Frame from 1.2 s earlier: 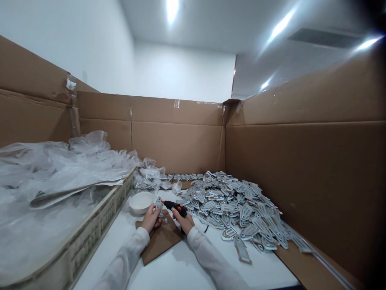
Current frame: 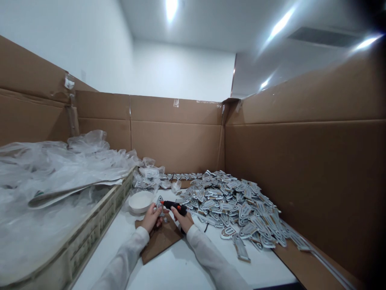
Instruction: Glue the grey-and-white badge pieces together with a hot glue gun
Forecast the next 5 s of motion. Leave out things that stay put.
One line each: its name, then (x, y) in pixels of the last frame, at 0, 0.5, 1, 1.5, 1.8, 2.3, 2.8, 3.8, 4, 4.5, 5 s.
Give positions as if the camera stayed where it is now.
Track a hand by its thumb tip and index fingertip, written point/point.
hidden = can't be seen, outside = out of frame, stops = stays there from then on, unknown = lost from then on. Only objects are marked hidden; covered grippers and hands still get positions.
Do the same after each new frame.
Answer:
black and orange hot glue gun: (176, 207) (176, 207) (189, 198) (186, 199) (177, 205) (175, 206) (176, 207) (190, 196) (180, 201) (176, 204) (192, 202)
left hand: (165, 206)/(161, 206) (165, 206)/(161, 207) (164, 205)/(159, 208) (162, 203)/(159, 207) (162, 203)/(159, 207) (162, 204)/(159, 207) (163, 204)/(160, 208) (162, 204)/(158, 207) (161, 203)/(158, 205) (163, 204)/(159, 205) (153, 202)/(154, 196)
right hand: (173, 207)/(171, 216) (173, 206)/(173, 217) (187, 196)/(185, 204) (183, 198)/(182, 207) (175, 204)/(177, 217) (173, 206)/(177, 219) (174, 206)/(177, 218) (181, 200)/(184, 199) (173, 206)/(175, 206) (171, 210)/(172, 210) unknown

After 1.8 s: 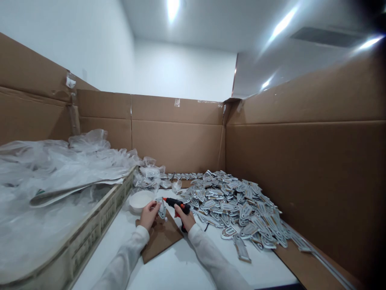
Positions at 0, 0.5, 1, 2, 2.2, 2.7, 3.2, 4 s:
black and orange hot glue gun: (177, 205) (176, 206) (176, 206) (191, 196) (181, 200) (177, 203) (192, 201) (215, 198)
left hand: (163, 202)/(160, 207) (163, 203)/(160, 206) (163, 203)/(160, 207) (162, 203)/(159, 206) (162, 203)/(159, 204) (164, 203)/(160, 204) (154, 201)/(154, 195) (149, 205)/(152, 201)
right hand: (176, 204)/(177, 217) (174, 205)/(177, 219) (174, 205)/(178, 218) (182, 200)/(185, 199) (174, 205)/(175, 205) (172, 209)/(173, 209) unknown

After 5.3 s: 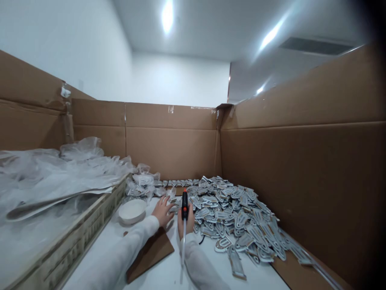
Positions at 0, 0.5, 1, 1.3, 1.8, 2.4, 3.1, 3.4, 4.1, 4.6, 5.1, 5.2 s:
black and orange hot glue gun: (185, 205) (188, 205) (187, 204) (188, 204) (187, 204) (186, 205) (184, 207) (184, 208) (179, 209) (177, 210) (172, 212) (170, 211)
small clear plastic bag: (171, 194) (172, 189) (163, 213) (158, 226) (139, 224) (153, 247) hidden hidden hidden hidden hidden hidden
left hand: (172, 214)/(174, 205) (170, 186)/(171, 182) (154, 201)/(163, 198) (154, 209)/(163, 207) (159, 241)/(163, 242) (162, 206)/(163, 210) (53, 198)/(63, 184) unknown

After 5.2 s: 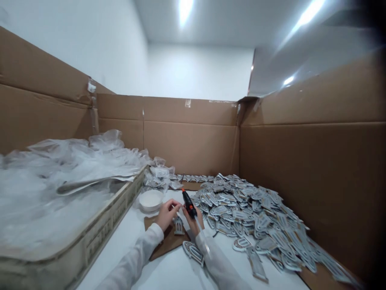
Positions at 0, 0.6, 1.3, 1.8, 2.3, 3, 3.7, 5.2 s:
black and orange hot glue gun: (189, 204) (198, 204) (186, 209) (182, 213) (183, 210) (187, 205) (188, 205) (186, 209)
grey-and-white badge piece: (179, 226) (180, 229) (175, 216) (174, 216) (175, 215) (177, 210) (175, 211) (171, 205)
left hand: (181, 204)/(181, 208) (185, 218)/(182, 212) (175, 204)/(177, 204) (174, 203)/(176, 204) (177, 207)/(176, 199) (180, 209)/(179, 198) (177, 209)/(175, 197) (176, 208)/(171, 194)
right hand: (184, 207)/(184, 209) (190, 204)/(191, 209) (183, 212)/(182, 210) (183, 216)/(179, 217) (180, 213)/(179, 214) (182, 210)/(184, 211) (183, 207)/(182, 208) (182, 208)/(185, 218)

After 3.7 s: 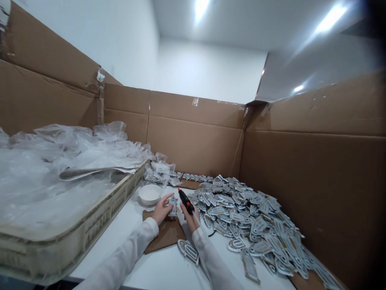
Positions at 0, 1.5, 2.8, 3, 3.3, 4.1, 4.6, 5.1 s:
grey-and-white badge piece: (173, 206) (169, 201) (169, 200) (168, 200) (168, 204) stops
left hand: (175, 205)/(174, 193) (174, 203)/(170, 190) (171, 200)/(165, 196) (170, 199)/(168, 198) (172, 198)/(171, 198) stops
right hand: (181, 203)/(180, 204) (180, 205)/(182, 215) unknown

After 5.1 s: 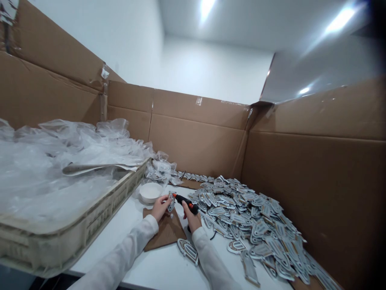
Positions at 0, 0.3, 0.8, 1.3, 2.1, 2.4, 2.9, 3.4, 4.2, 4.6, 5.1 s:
black and orange hot glue gun: (186, 204) (188, 202) (186, 200) (189, 201) (193, 201) (193, 199) (190, 202) (194, 201) (192, 201) stops
grey-and-white badge piece: (171, 202) (171, 201) (176, 184) (219, 189) hidden hidden hidden hidden hidden hidden hidden
grey-and-white badge piece: (188, 251) (188, 251) (188, 251) (189, 249) (191, 247) (188, 222) (180, 204) (184, 200) (182, 200) (180, 206) (177, 201)
left hand: (175, 198)/(174, 198) (175, 199)/(174, 198) (180, 184)/(176, 181) (226, 192)/(223, 190) (190, 257)/(193, 238) (189, 227)/(188, 221) (166, 184)/(165, 186) (161, 193)/(159, 194) (178, 196)/(178, 192) (179, 202)/(181, 204) (178, 199)/(175, 187)
right hand: (184, 201)/(185, 214) (187, 199)/(187, 213) (184, 206)/(186, 200) (178, 211)/(182, 196) (188, 201)/(188, 202) (188, 199)/(186, 205) (183, 200)/(181, 200) (188, 197)/(185, 198) (185, 199)/(185, 199) (183, 201)/(182, 201) (182, 203)/(183, 201)

